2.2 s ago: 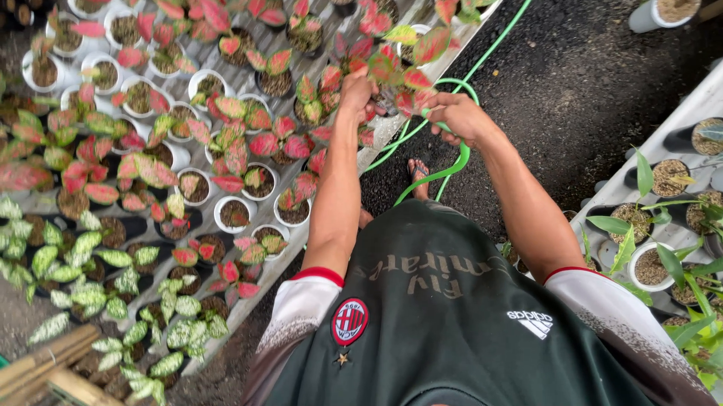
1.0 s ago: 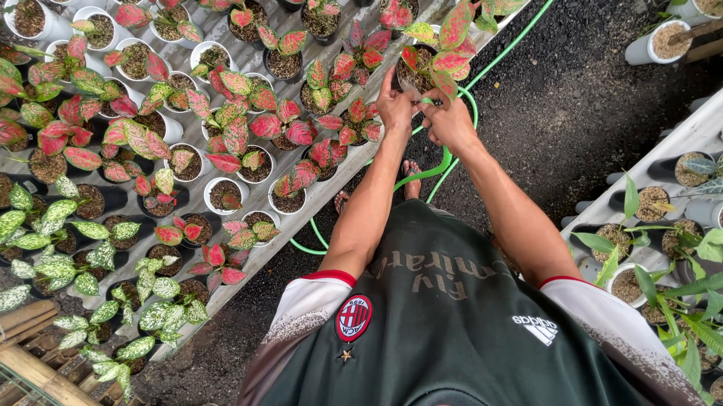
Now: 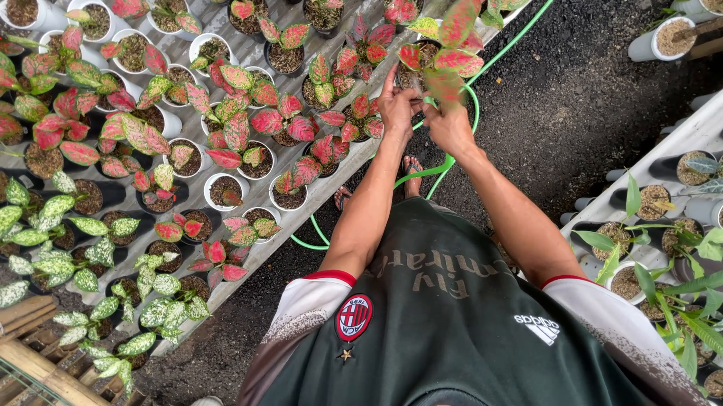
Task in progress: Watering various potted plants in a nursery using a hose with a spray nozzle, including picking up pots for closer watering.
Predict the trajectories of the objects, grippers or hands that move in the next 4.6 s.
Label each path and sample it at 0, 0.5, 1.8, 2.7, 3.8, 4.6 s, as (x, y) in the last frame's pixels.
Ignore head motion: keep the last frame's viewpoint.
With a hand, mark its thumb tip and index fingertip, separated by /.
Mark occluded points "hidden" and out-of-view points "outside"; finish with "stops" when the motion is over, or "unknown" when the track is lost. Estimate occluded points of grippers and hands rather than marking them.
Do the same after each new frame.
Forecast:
green hose with nozzle: (429, 103) (445, 111) (446, 103) (451, 103) (443, 116) (425, 79)
black pot with red and light green plant: (423, 68) (416, 82) (397, 79) (402, 89) (388, 92) (393, 93)
left hand: (416, 91)/(395, 64) (395, 94)/(388, 75) (388, 78)/(387, 83) (391, 60)/(393, 60) (391, 105)/(379, 103) (360, 85)/(354, 73)
right hand: (431, 103)/(428, 95) (441, 119)/(433, 109) (456, 104)/(446, 95) (451, 106)/(445, 100) (444, 115)/(436, 112) (427, 83)/(418, 72)

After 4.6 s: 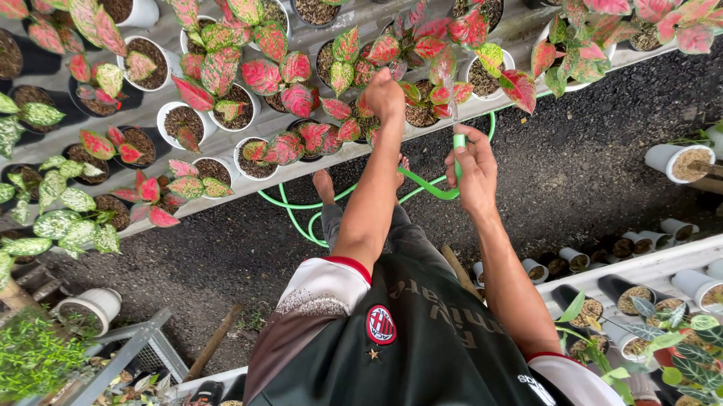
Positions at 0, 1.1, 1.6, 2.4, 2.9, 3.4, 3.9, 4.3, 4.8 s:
green hose with nozzle: (459, 142) (447, 122) (450, 146) (443, 162) (434, 161) (428, 172) (427, 166) (436, 157) (471, 192)
black pot with dark red-leaved plant: (409, 45) (420, 49) (425, 66) (432, 79) (428, 79) (427, 85) (426, 78) (429, 91) (420, 91)
left hand: (390, 90)/(390, 71) (398, 63)/(390, 60) (408, 83)/(397, 78) (410, 101)/(398, 88) (403, 104)/(394, 95) (405, 114)/(392, 89) (403, 111)/(362, 77) (409, 121)/(404, 113) (373, 105)/(364, 103)
right hand: (458, 149)/(456, 130) (446, 128)/(442, 112) (450, 152)/(446, 132) (440, 171)/(437, 152) (425, 167)/(426, 156) (430, 193)/(423, 160) (433, 186)/(435, 163) (444, 184)/(438, 147) (464, 180)/(455, 157)

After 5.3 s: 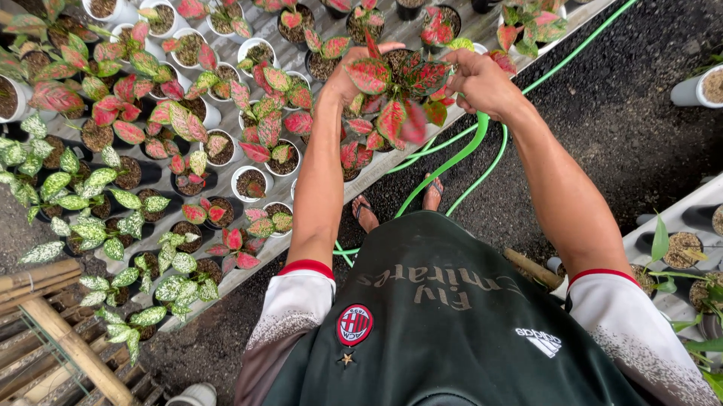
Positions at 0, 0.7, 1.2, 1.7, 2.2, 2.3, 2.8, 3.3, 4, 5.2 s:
green hose with nozzle: (458, 77) (433, 73) (427, 70) (424, 67) (423, 68) (422, 65) (420, 68) (430, 58) (429, 62) (441, 49)
black pot with dark red-leaved plant: (401, 77) (402, 88) (401, 87) (403, 82) (403, 79) (402, 77) (400, 69) (399, 56) (403, 56) (401, 48)
left hand: (381, 78)/(376, 69) (391, 77)/(395, 78) (393, 82)/(400, 75) (394, 80)/(401, 69) (383, 84)/(378, 76) (377, 92)/(389, 64) (389, 77)/(382, 68) (390, 64)/(381, 54) (389, 65)/(377, 50) (390, 69)/(369, 57)
right hand: (453, 90)/(441, 66) (446, 85)/(426, 74) (445, 78)/(421, 70) (443, 73)/(421, 69) (437, 71)/(420, 70) (437, 74)/(420, 72) (429, 74)/(416, 71) (439, 68)/(425, 61) (441, 66)/(425, 63) (439, 58)/(431, 49)

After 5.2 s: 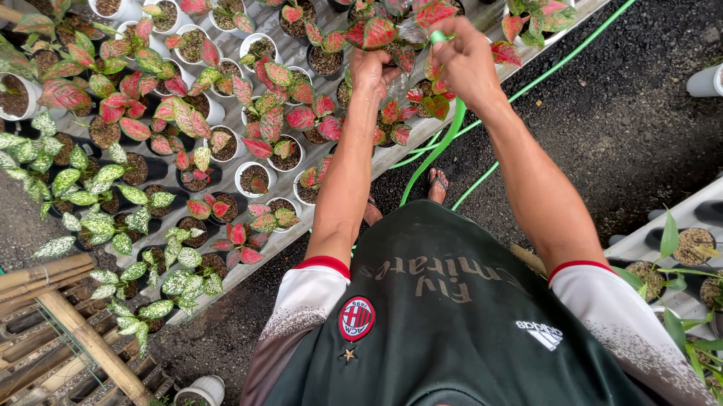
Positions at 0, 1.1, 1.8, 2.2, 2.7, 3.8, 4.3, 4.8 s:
green hose with nozzle: (437, 38) (432, 47) (417, 77) (404, 85) (376, 94) (378, 96) (371, 94) (372, 105)
black pot with dark red-leaved plant: (400, 39) (399, 33) (406, 65) (404, 64) (399, 47) stops
black pot with green pink-speckled plant: (346, 90) (346, 90) (346, 90) (346, 90) (352, 93) (348, 65) stops
left hand: (388, 61)/(368, 49) (391, 48)/(383, 44) (398, 78)/(392, 84) (404, 89)/(403, 89) (334, 92)/(335, 81) (348, 93)/(324, 72) (351, 95)/(324, 68) (354, 99)/(326, 73)
right hand: (435, 48)/(427, 39) (431, 52)/(423, 42) (418, 85)/(413, 71) (407, 92)/(400, 79) (378, 100)/(372, 84) (383, 102)/(372, 89) (381, 102)/(367, 93) (382, 113)/(367, 104)

